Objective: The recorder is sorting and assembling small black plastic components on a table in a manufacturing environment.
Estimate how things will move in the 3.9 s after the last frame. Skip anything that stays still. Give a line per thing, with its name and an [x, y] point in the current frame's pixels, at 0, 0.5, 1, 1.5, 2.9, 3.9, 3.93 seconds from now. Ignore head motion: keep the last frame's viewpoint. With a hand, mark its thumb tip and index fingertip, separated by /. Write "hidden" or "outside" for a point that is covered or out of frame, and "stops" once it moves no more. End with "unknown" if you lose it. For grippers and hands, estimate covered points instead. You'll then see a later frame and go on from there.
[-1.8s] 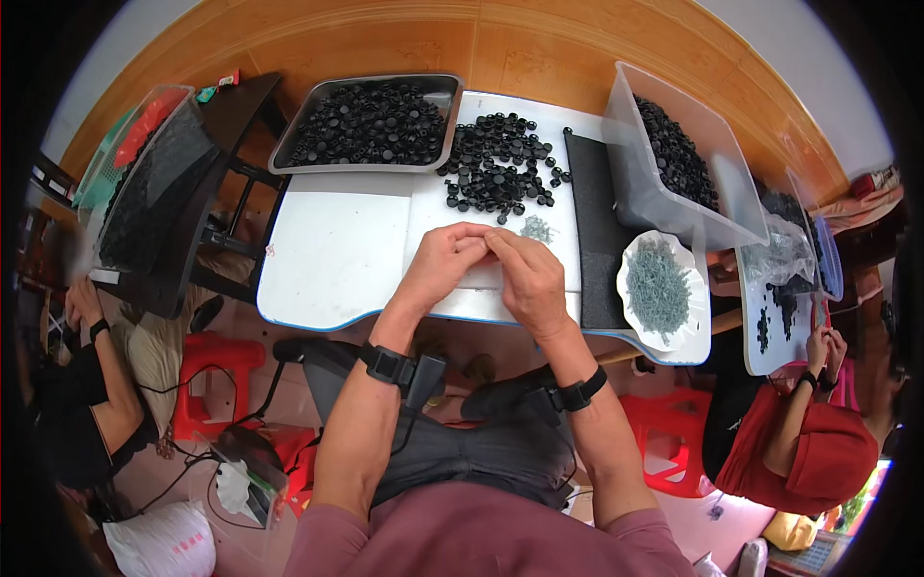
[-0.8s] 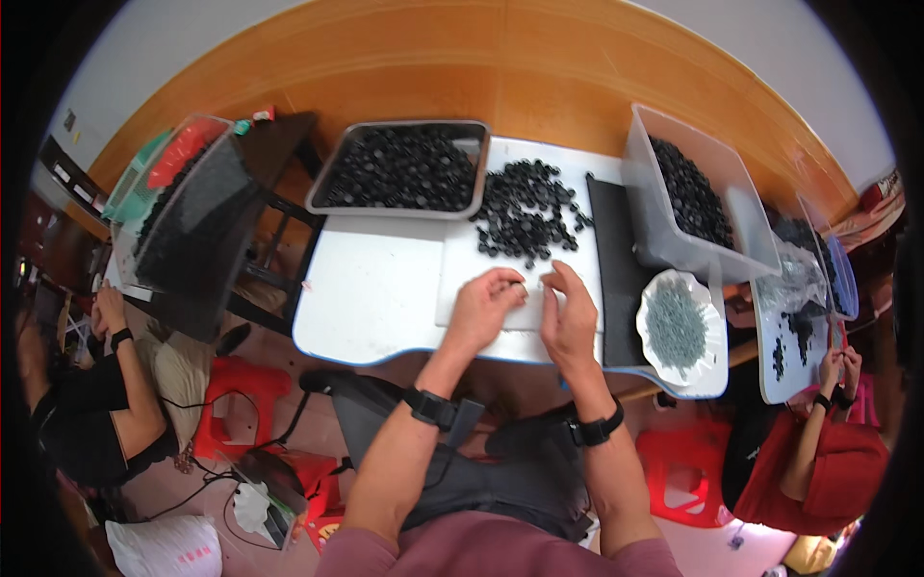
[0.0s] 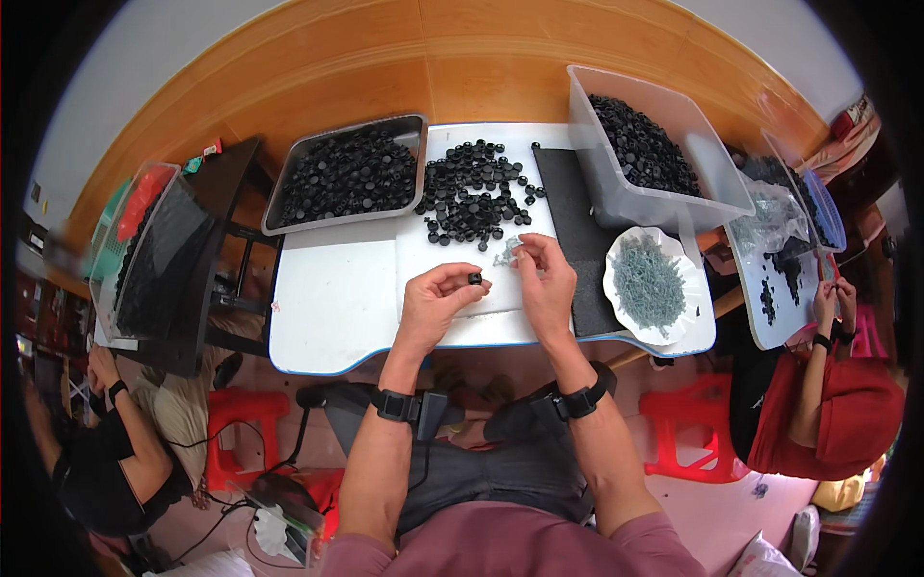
black plastic cap: [475, 278] [446, 250] [432, 239] hidden hidden hidden hidden
black plastic cap: [482, 247] [482, 247] [482, 247] [480, 249] [464, 272] [477, 273] [477, 273]
small grey metal spring: [513, 254] [515, 257] [510, 251] [519, 247] [499, 264] [488, 267] [489, 267]
left hand: [479, 289]/[479, 271] [447, 255]/[447, 245] [438, 246]/[436, 230] [480, 255]/[480, 245] [484, 268]/[480, 264] [482, 280]/[477, 264] [482, 280]/[477, 264]
right hand: [525, 253]/[524, 239] [524, 256]/[523, 243] [520, 255]/[516, 244] [526, 251]/[523, 242] [511, 269]/[514, 266] [501, 275]/[499, 269] [500, 275]/[499, 269]

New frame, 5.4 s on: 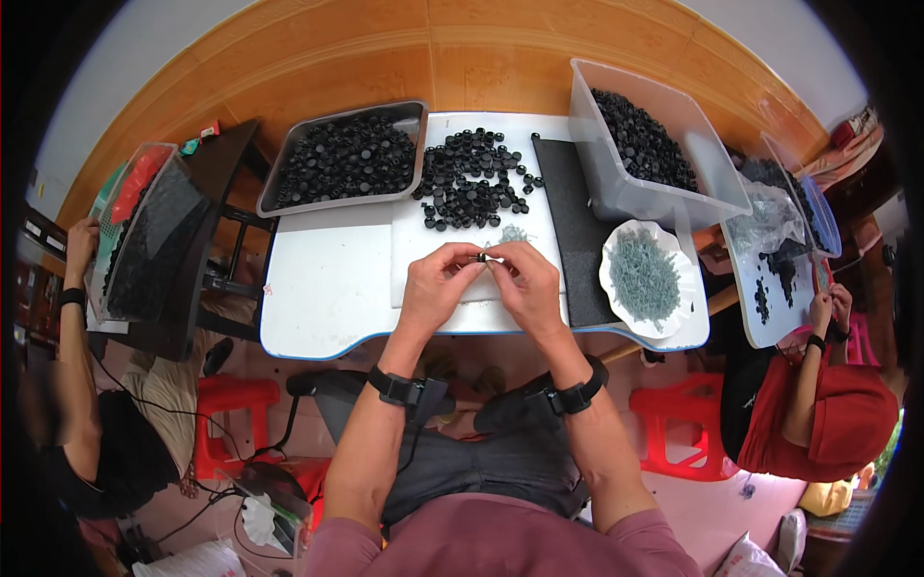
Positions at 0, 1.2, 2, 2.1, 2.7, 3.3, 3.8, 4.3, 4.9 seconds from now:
black plastic cap: hidden hidden hidden hidden hidden [425, 223] [465, 258] [471, 262] [473, 261]

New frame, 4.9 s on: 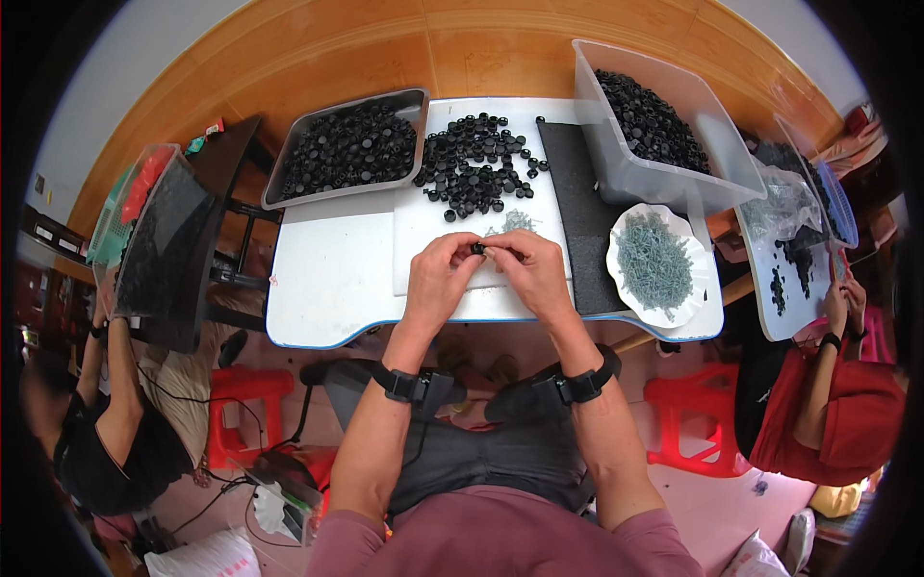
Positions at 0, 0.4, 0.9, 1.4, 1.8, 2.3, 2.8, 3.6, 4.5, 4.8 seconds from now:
left hand: [476, 258]/[474, 236] [482, 254]/[474, 238] [482, 256]/[476, 240] [482, 255]/[477, 239] [483, 257]/[477, 241] [480, 259]/[477, 242] [482, 263]/[479, 248] [481, 261]/[475, 248] [486, 269]/[482, 251] [484, 268]/[482, 254]
right hand: [490, 251]/[486, 241] [489, 245]/[485, 238] [490, 246]/[485, 240] [494, 250]/[486, 240] [494, 248]/[488, 243] [492, 250]/[486, 244] [493, 254]/[484, 249] [505, 247]/[496, 237] [506, 247]/[499, 238] [522, 234]/[517, 226]

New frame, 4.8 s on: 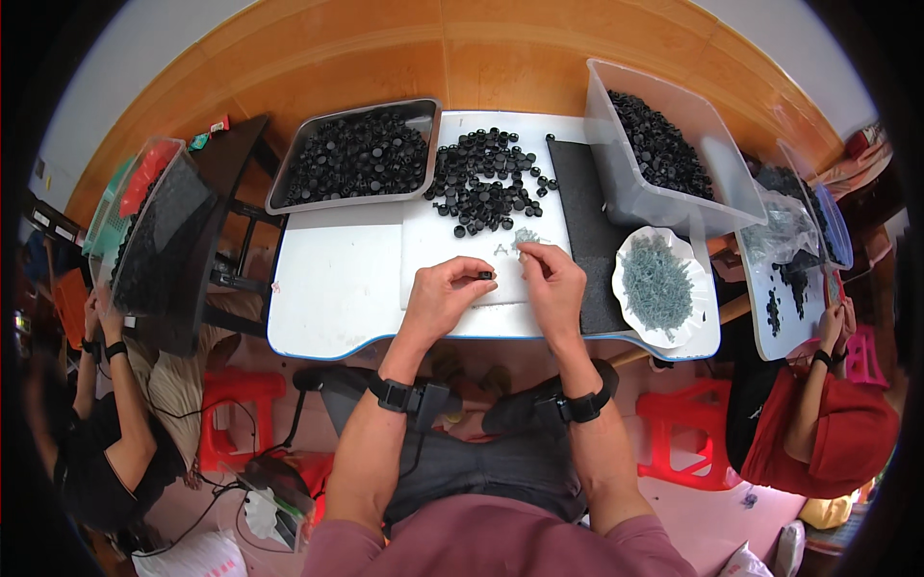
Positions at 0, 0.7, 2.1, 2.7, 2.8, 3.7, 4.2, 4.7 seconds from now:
small grey metal spring: [517, 247] [515, 250] [501, 257] stops
left hand: [491, 285]/[489, 271] [411, 177]/[400, 137] [493, 258]/[489, 253] [494, 261]/[491, 258] stops
right hand: [530, 253]/[525, 244] [524, 255]/[520, 246] [508, 263]/[510, 260] stops

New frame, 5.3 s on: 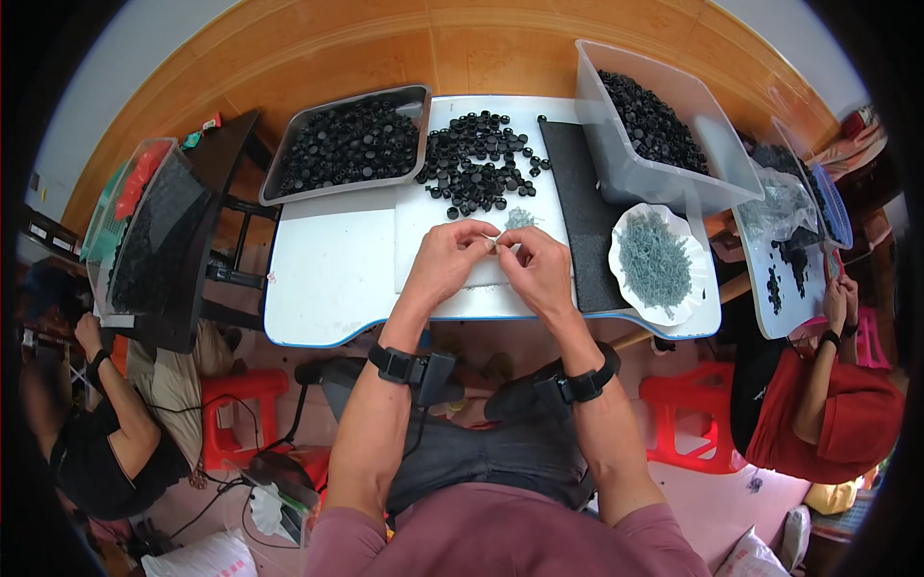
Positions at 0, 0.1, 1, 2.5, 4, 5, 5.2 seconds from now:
left hand: [487, 243]/[491, 240] [488, 244]/[492, 240] [489, 246]/[485, 241] [492, 248]/[488, 238] [489, 245]/[489, 240] [471, 232]/[469, 226] [477, 238]/[475, 233]

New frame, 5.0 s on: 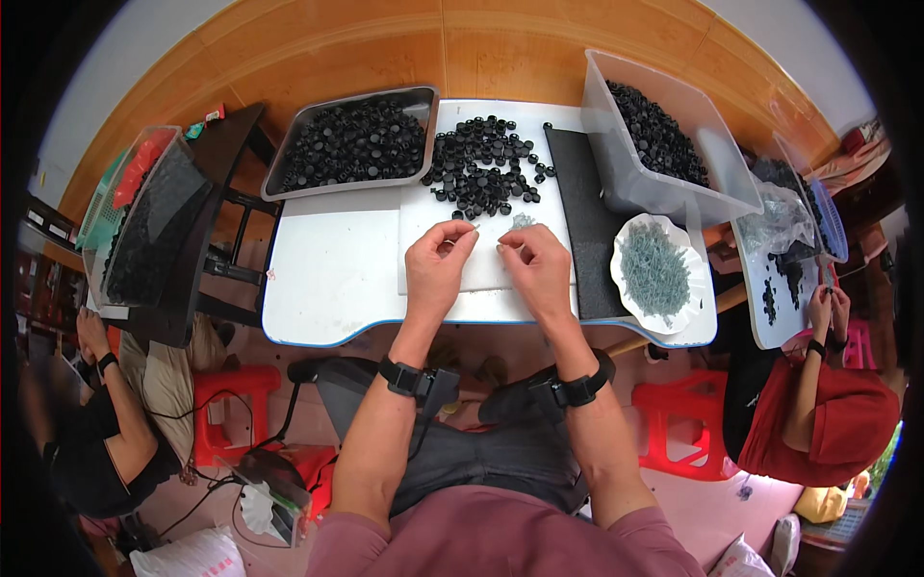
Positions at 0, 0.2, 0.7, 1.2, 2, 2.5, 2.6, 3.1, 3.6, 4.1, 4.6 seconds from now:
black plastic cap: hidden hidden hidden hidden hidden [453, 216] [451, 214] [473, 236] [482, 246] stops
left hand: [476, 235]/[474, 229] [482, 242]/[479, 236] [494, 254]/[489, 245] [487, 247]/[485, 241] [483, 238]/[478, 233] [467, 216]/[460, 205] [462, 217]/[455, 208] [468, 242]/[473, 233] [479, 250]/[481, 242] [483, 255]/[484, 248] [484, 256]/[484, 242]

